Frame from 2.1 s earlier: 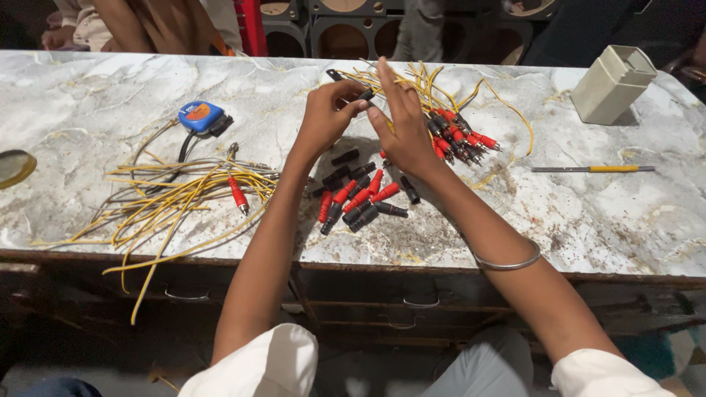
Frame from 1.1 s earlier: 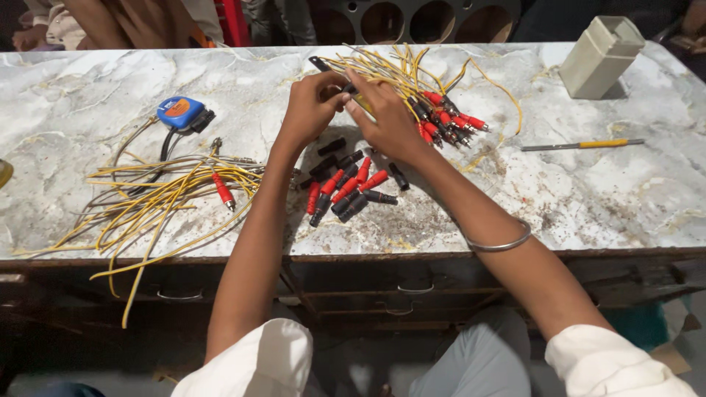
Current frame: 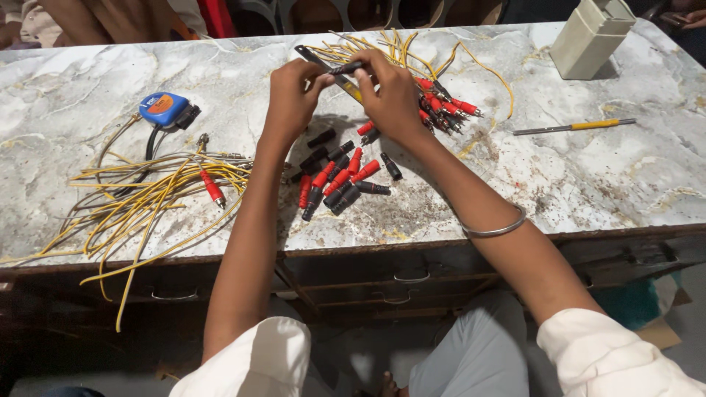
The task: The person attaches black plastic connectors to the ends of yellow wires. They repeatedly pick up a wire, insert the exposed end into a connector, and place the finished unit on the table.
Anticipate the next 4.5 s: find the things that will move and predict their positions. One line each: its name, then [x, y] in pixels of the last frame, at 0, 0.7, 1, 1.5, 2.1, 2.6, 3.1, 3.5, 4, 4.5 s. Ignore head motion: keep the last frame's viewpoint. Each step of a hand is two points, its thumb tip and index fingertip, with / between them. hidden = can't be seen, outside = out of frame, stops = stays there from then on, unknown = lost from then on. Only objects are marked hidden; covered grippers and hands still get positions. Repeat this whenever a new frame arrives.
black plastic connector sleeve: [346, 68] [356, 60] [333, 63] [319, 68] [336, 73] [335, 70] [290, 44] [316, 55] [314, 60] [323, 67]
yellow wire with metal plug: [366, 68] [374, 62] [327, 68] [327, 67] [306, 87] [350, 70] [400, 60] [396, 65] [397, 67] [388, 70]
left hand: [336, 76]/[324, 74] [340, 76]/[331, 65] [336, 68]/[328, 64] [321, 73]/[313, 69] [333, 77]/[331, 71] [331, 71]/[328, 64] [297, 46]/[296, 29] [324, 60]/[318, 45] [314, 61]/[323, 53] [335, 69]/[337, 60]
right hand: [360, 72]/[356, 62] [369, 64]/[365, 54] [378, 66]/[375, 59] [401, 58]/[395, 50] [366, 73]/[368, 70] [379, 83]/[357, 66] [393, 46]/[397, 46] [381, 49]/[387, 51] [382, 54]/[390, 58] [375, 57]/[383, 60]

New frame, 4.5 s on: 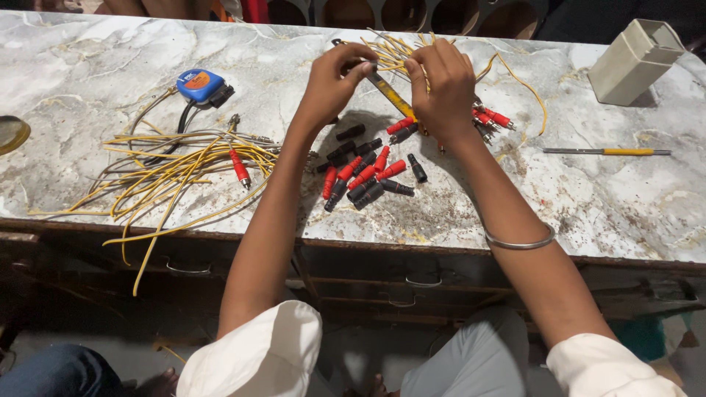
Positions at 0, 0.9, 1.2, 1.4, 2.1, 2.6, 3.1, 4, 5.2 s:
black plastic connector sleeve: [357, 63] [369, 60] [383, 66] [388, 65] [403, 52] [383, 64] [379, 62] [360, 53] [389, 81]
yellow wire with metal plug: [422, 73] [396, 66] [395, 71] [400, 70] [382, 34] [348, 70] [350, 63] [382, 57] [385, 83]
left hand: [369, 66]/[371, 57] [383, 62]/[376, 59] [382, 61]/[371, 59] [370, 49]/[364, 61] [373, 59]/[372, 9] [372, 70]/[362, 65] [359, 68]/[365, 55] [352, 58]/[349, 56] [372, 89]/[380, 78]
right hand: [411, 59]/[419, 63] [397, 66]/[404, 74] [391, 72]/[391, 58] [400, 68]/[397, 57] [408, 65]/[410, 52] [401, 71]/[396, 56] [415, 72]/[406, 61] [415, 86]/[417, 60] [404, 89]/[393, 70]

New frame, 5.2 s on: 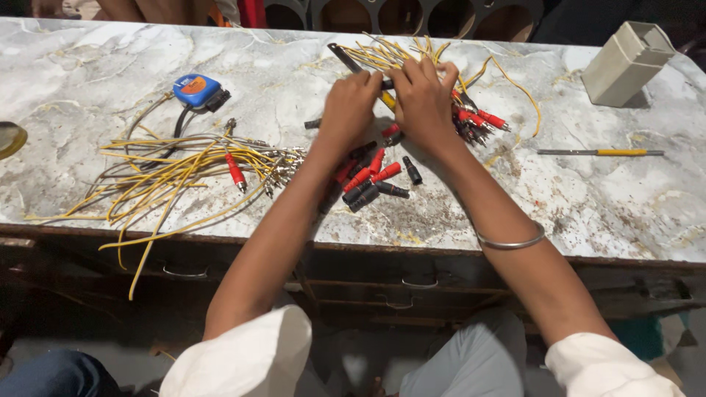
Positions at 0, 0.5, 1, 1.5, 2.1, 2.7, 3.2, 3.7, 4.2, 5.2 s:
black plastic connector sleeve: [385, 84] [346, 63] [360, 71] [378, 70] [379, 79] [376, 79] [373, 82] [376, 80] [375, 81] [382, 77]
yellow wire with metal plug: [381, 86] [371, 66] [353, 74] [313, 97] stops
left hand: [368, 92]/[376, 82] [338, 74]/[337, 70] [347, 82]/[354, 69] [363, 81]/[365, 66] [361, 90]/[369, 74] [368, 90]/[365, 80] [370, 91]/[365, 84] [378, 89]/[369, 80] [375, 91]/[369, 81] [374, 85]/[378, 72]
right hand: [400, 92]/[388, 73] [438, 73]/[434, 66] [414, 78]/[418, 77] [396, 82]/[399, 81] [394, 81]/[400, 74] [399, 78]/[401, 59] [392, 89]/[396, 67] [394, 86]/[400, 66] [394, 87]/[398, 69] [393, 78]/[393, 73]

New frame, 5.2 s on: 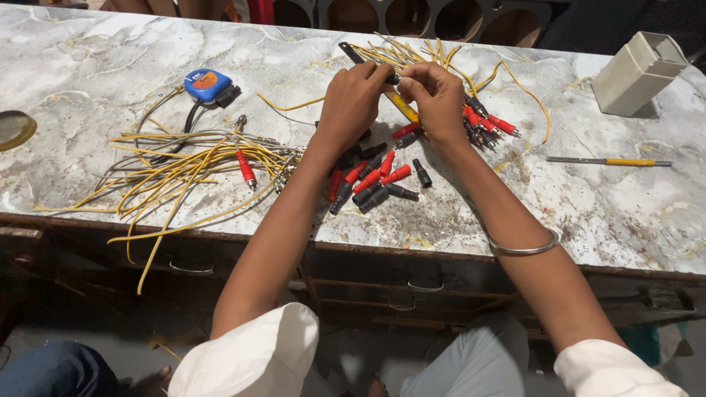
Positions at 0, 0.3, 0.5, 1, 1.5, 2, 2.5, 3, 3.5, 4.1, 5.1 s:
yellow wire with metal plug: [322, 99] [325, 99] [322, 91] [322, 87] [321, 88] [320, 87] [320, 86] [321, 87] [321, 97] [319, 69] [325, 92]
right hand: [403, 79]/[402, 75] [414, 69]/[412, 92] [419, 66]/[410, 94] [415, 69]/[414, 97] [416, 69]/[408, 97] [419, 78]/[407, 86] [412, 81]/[409, 85] [413, 73]/[409, 94] [408, 71]/[406, 82] [404, 72]/[400, 89] [417, 65]/[413, 57]

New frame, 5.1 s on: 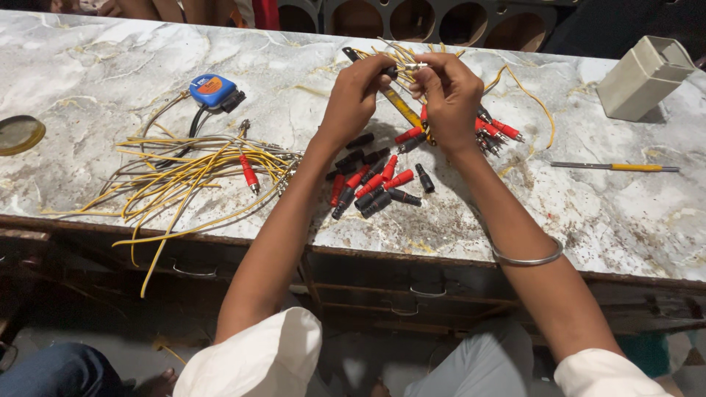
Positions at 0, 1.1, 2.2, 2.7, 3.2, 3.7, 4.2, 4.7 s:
black plastic connector sleeve: [389, 73] [395, 78] [399, 76] [406, 77] [413, 80] [401, 85] [393, 79] [386, 73]
yellow wire with metal plug: [329, 96] [330, 95] [329, 101] [332, 100] [344, 106] [338, 102] [344, 105] [320, 92]
left hand: [385, 80]/[392, 65] [391, 81]/[393, 73] [390, 83]/[395, 72] [393, 85]/[400, 72] [398, 87]/[404, 75] [391, 99]/[398, 83] [403, 103]/[410, 89] [376, 86]/[382, 77]
right hand: [421, 70]/[416, 62] [408, 74]/[404, 68] [412, 76]/[414, 75] [422, 81]/[423, 72] [427, 87]/[431, 81] [411, 88]/[419, 101] [428, 92]/[437, 87] [398, 65]/[398, 79]

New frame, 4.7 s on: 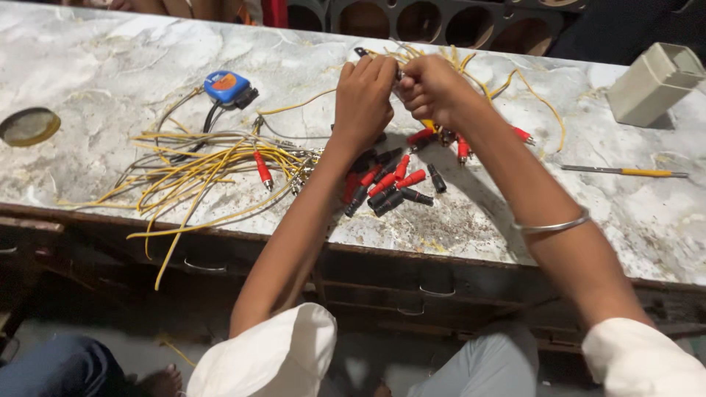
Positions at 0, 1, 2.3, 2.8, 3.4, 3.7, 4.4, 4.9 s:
black plastic connector sleeve: [397, 74] [407, 76] [407, 83] [407, 84] [406, 83] [410, 83] [413, 76] [413, 83]
right hand: [409, 66]/[408, 80] [415, 75]/[417, 82] [415, 82]/[419, 90] [414, 89]/[418, 94] [414, 83]/[417, 90] [419, 78]/[426, 92] [428, 72]/[427, 93] [427, 82]/[428, 102]

